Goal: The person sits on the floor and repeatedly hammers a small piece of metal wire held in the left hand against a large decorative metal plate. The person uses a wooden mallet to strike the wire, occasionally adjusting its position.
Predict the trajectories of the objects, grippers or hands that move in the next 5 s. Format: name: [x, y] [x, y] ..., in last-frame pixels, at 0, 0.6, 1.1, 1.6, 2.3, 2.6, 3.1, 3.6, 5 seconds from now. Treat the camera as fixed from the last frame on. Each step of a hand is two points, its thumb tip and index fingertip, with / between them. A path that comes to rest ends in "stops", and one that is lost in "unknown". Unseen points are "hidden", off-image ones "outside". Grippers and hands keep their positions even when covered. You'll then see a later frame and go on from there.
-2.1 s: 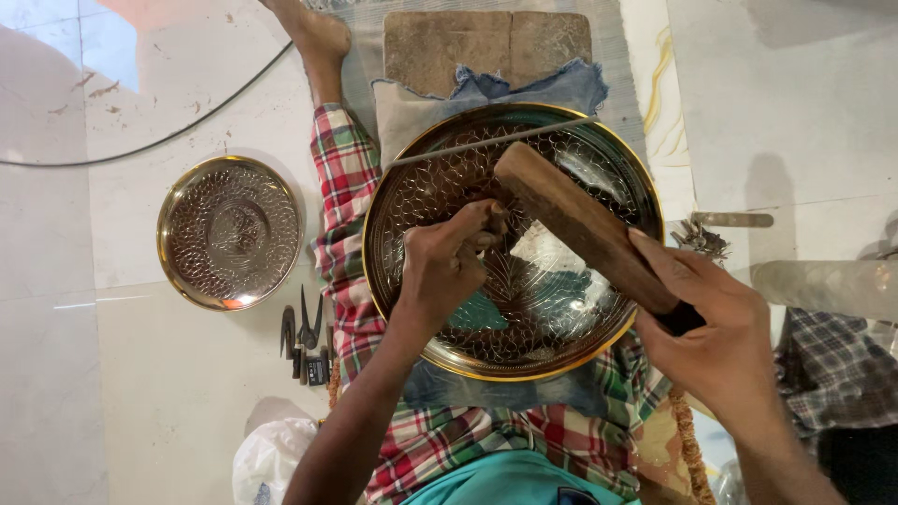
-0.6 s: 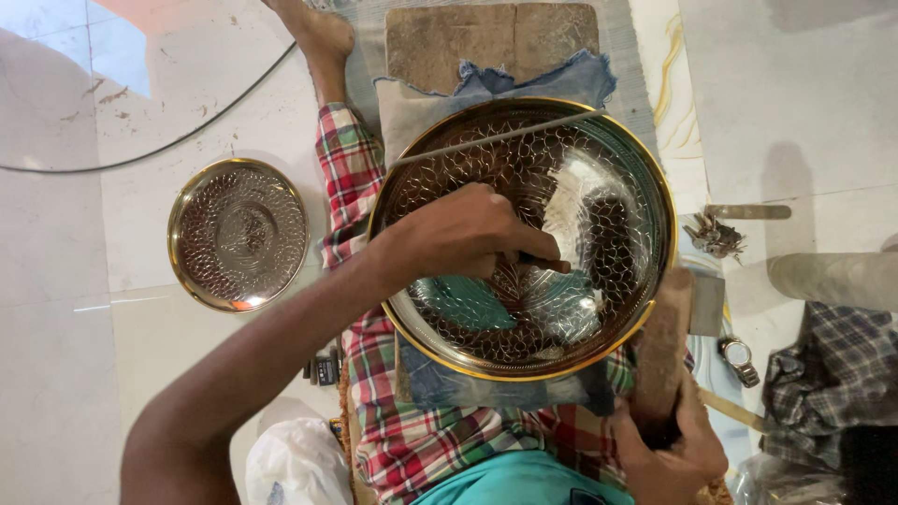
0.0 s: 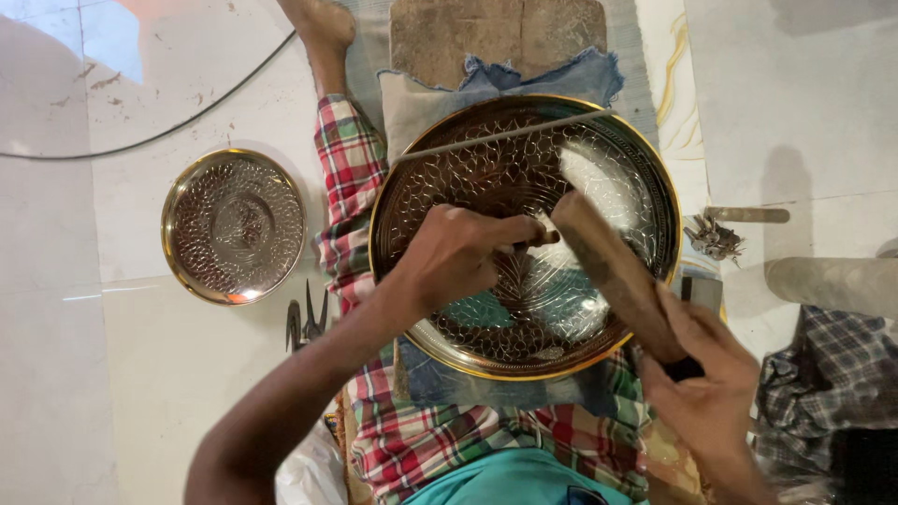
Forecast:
wooden mallet: [622, 281] [571, 223] [614, 215] [595, 163] [640, 335] [690, 291] [728, 190] [678, 270] [619, 217]
thin metal chisel: [539, 240] [492, 226] [500, 243] [509, 235] [543, 256] [390, 266] [543, 346] [432, 222] [489, 230]
left hand: [484, 250]/[546, 227] [472, 230]/[491, 204] [477, 231]/[503, 216] [476, 243]/[512, 223] [494, 254]/[555, 248] [400, 270]/[392, 256] [550, 377]/[554, 336] [451, 237]/[449, 210] [461, 244]/[473, 205]
right hand: [649, 356]/[672, 288] [639, 295]/[613, 200] [651, 252]/[585, 182] [641, 265]/[612, 168] [639, 395]/[666, 335] [645, 344]/[668, 329] [671, 232]/[686, 223] [621, 307]/[641, 296] [662, 272]/[584, 190]

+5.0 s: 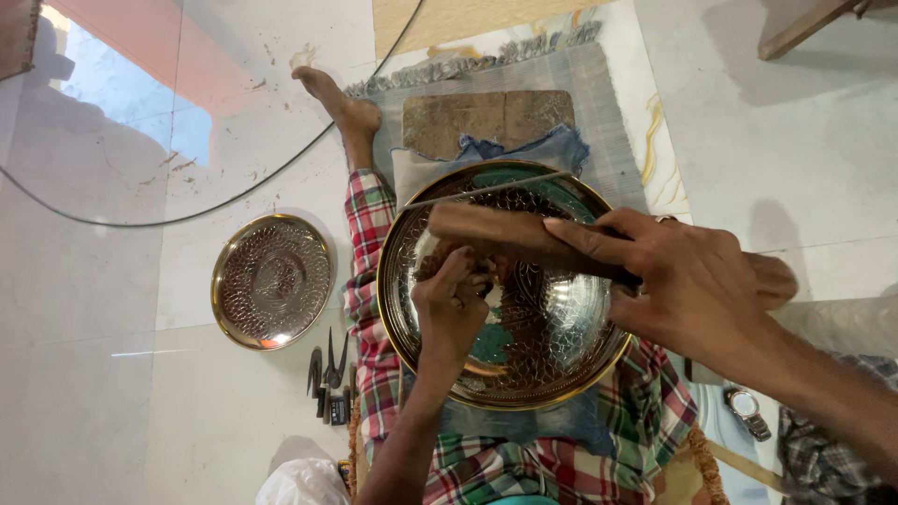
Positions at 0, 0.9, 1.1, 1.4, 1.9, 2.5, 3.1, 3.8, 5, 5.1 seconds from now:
wooden mallet: [589, 248] [579, 257] [578, 263] [532, 251] [553, 284] [571, 232] [682, 367] [647, 344] [670, 381] [673, 372]
thin metal chisel: [484, 267] [483, 298] [482, 300] [478, 290] [482, 310] [461, 309] [476, 247] [327, 323] [489, 228] [494, 226]
left hand: [460, 280]/[470, 245] [458, 287]/[472, 281] [456, 294]/[467, 282] [462, 306]/[462, 278] [461, 307]/[474, 293] [446, 294]/[447, 283] [489, 265]/[490, 236] [343, 323]/[332, 310] [488, 235]/[499, 212] [492, 237]/[501, 212]
right hand: [633, 296]/[557, 226] [605, 289]/[505, 241] [601, 291]/[506, 234] [575, 284]/[501, 202] [593, 325]/[497, 264] [601, 295]/[594, 212] [644, 405]/[664, 369] [604, 389]/[615, 376] [642, 435]/[658, 409] [643, 428]/[658, 405]

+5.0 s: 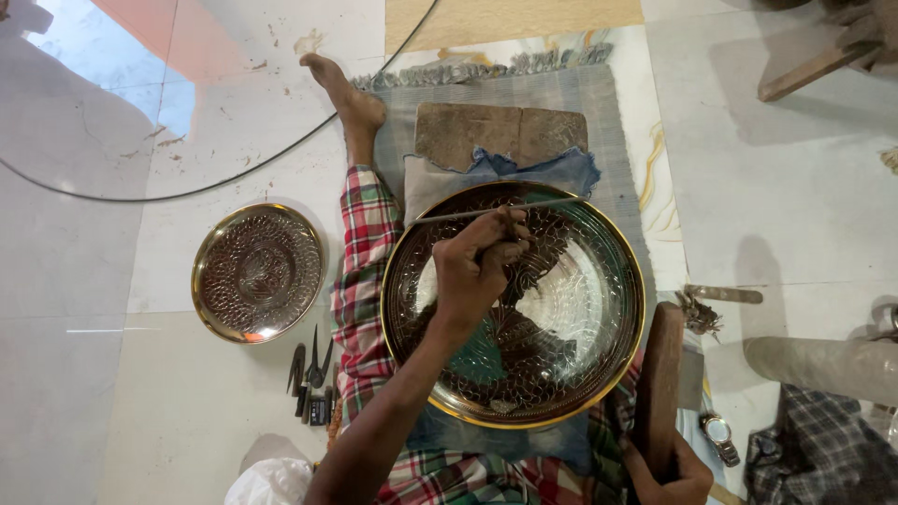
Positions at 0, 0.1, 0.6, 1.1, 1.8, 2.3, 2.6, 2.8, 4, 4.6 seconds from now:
wooden mallet: [659, 393] [663, 384] [653, 285] [582, 238] [546, 200] [588, 229] [646, 281] [634, 286] [635, 324] [681, 315]
thin metal chisel: [509, 230] [513, 228] [520, 247] [518, 247] [518, 245] [537, 246] [562, 249] [556, 258] [565, 259] [571, 259]
left hand: [506, 237]/[521, 215] [510, 239]/[523, 215] [506, 247]/[520, 221] [500, 252]/[516, 221] [503, 253]/[513, 229] [514, 251]/[543, 227] [524, 256]/[572, 242] [526, 253]/[575, 246] [528, 248]/[584, 253] [519, 262]/[579, 248]
right hand: [629, 443]/[646, 419] [631, 437]/[646, 416] [653, 353]/[686, 292] [652, 302]/[621, 218] [632, 245]/[571, 168] [661, 288]/[629, 215] [672, 341]/[683, 279] [659, 345]/[673, 288] [643, 395]/[671, 338] [655, 367]/[697, 314]

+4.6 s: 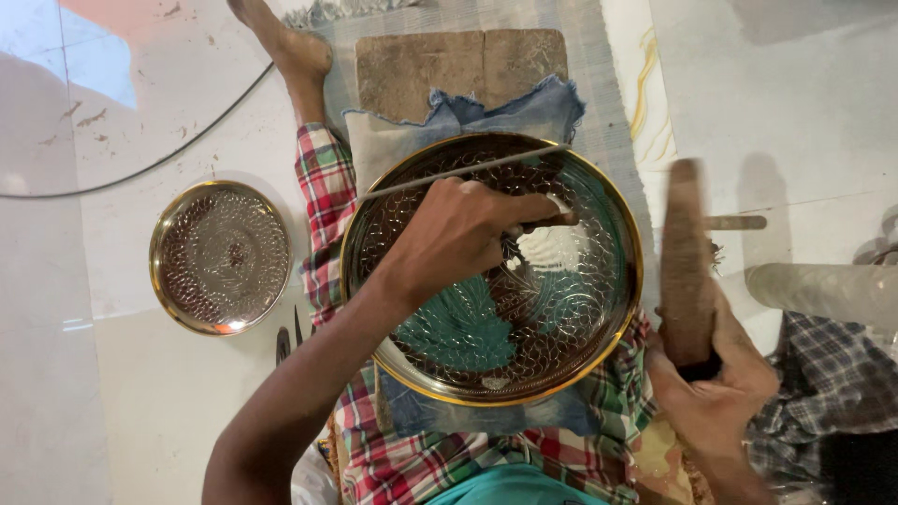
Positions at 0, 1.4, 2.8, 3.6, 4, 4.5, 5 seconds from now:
wooden mallet: [686, 274] [599, 184] [644, 316] [659, 351] [660, 324] [710, 337] [666, 329]
thin metal chisel: [554, 220] [483, 221] [471, 209] [297, 369] hidden hidden hidden
metal punch with flared head: hidden hidden hidden hidden hidden [277, 363] [482, 178]
left hand: [493, 229]/[562, 207] [473, 217]/[484, 191] [480, 221]/[476, 184] [298, 381]/[295, 364] [299, 366]/[291, 360] [272, 353]/[275, 340] [489, 216]/[492, 166]
right hand: [657, 334]/[705, 271] [692, 219]/[587, 161] [614, 385]/[628, 348] [601, 314]/[584, 305] [590, 312]/[598, 306] [598, 351]/[611, 347] [608, 380]/[621, 351]

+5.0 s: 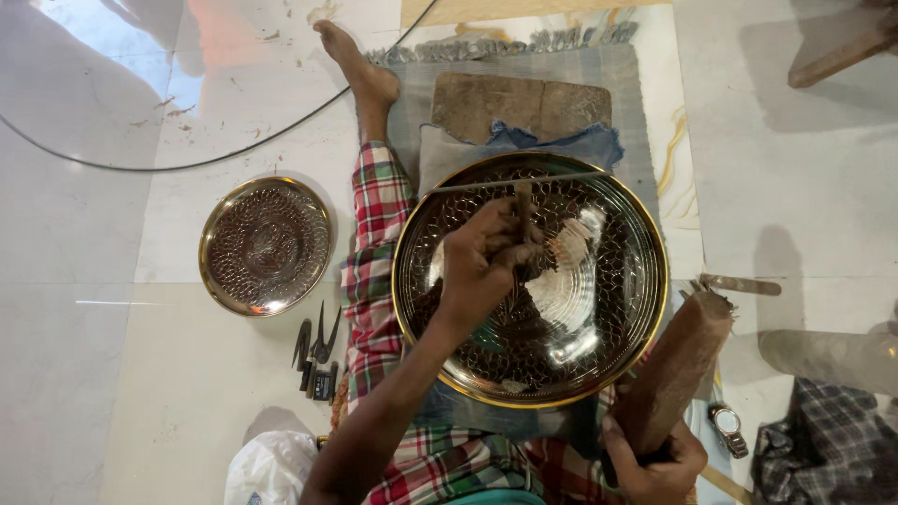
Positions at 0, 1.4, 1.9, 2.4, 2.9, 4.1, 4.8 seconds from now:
wooden mallet: [671, 379] [637, 223] [624, 206] [602, 208] [598, 217] [601, 236] [603, 247]
metal punch with flared head: [523, 213] [544, 235] [546, 234] [542, 234] [542, 241] [533, 254] [532, 260]
left hand: [524, 247]/[534, 204] [509, 247]/[538, 219] [523, 244]/[544, 228] [514, 250]/[538, 222] [519, 253]/[541, 230] [512, 260]/[535, 242] [507, 264]/[533, 245]
right hand: [611, 421]/[626, 395] [704, 321]/[671, 237] [671, 296]/[652, 199] [653, 285]/[624, 181] [655, 287]/[634, 193] [657, 294]/[635, 195] [654, 305]/[636, 206]

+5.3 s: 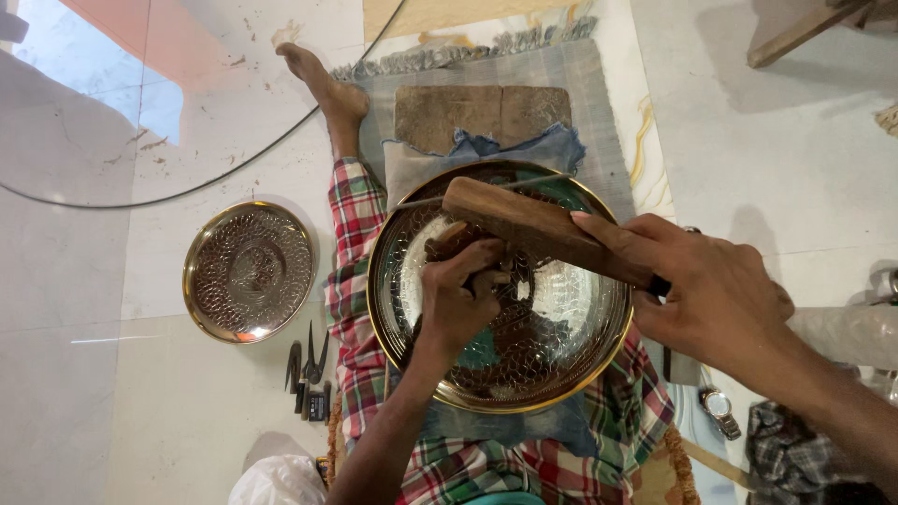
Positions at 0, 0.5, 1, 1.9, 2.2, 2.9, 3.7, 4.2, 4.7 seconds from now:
wooden mallet: [575, 240] [568, 218] [568, 228] [554, 237] [565, 262] [588, 227] [597, 209] [564, 190] [555, 189]
metal punch with flared head: [507, 258] [510, 252] [513, 255] [504, 264] [500, 277] [467, 244] [513, 238] stops
left hand: [484, 263]/[506, 245] [480, 275]/[503, 245] [481, 275]/[503, 250] [477, 280]/[495, 258] [477, 281]/[500, 258] [477, 254]/[478, 241] [487, 254]/[504, 228] stops
right hand: [626, 295]/[579, 206] [625, 305]/[583, 221] [620, 310]/[591, 214] [602, 305]/[588, 223] [610, 303]/[572, 224] [611, 310]/[609, 226] [633, 282]/[629, 204] [626, 275]/[580, 195] [599, 269]/[573, 177]

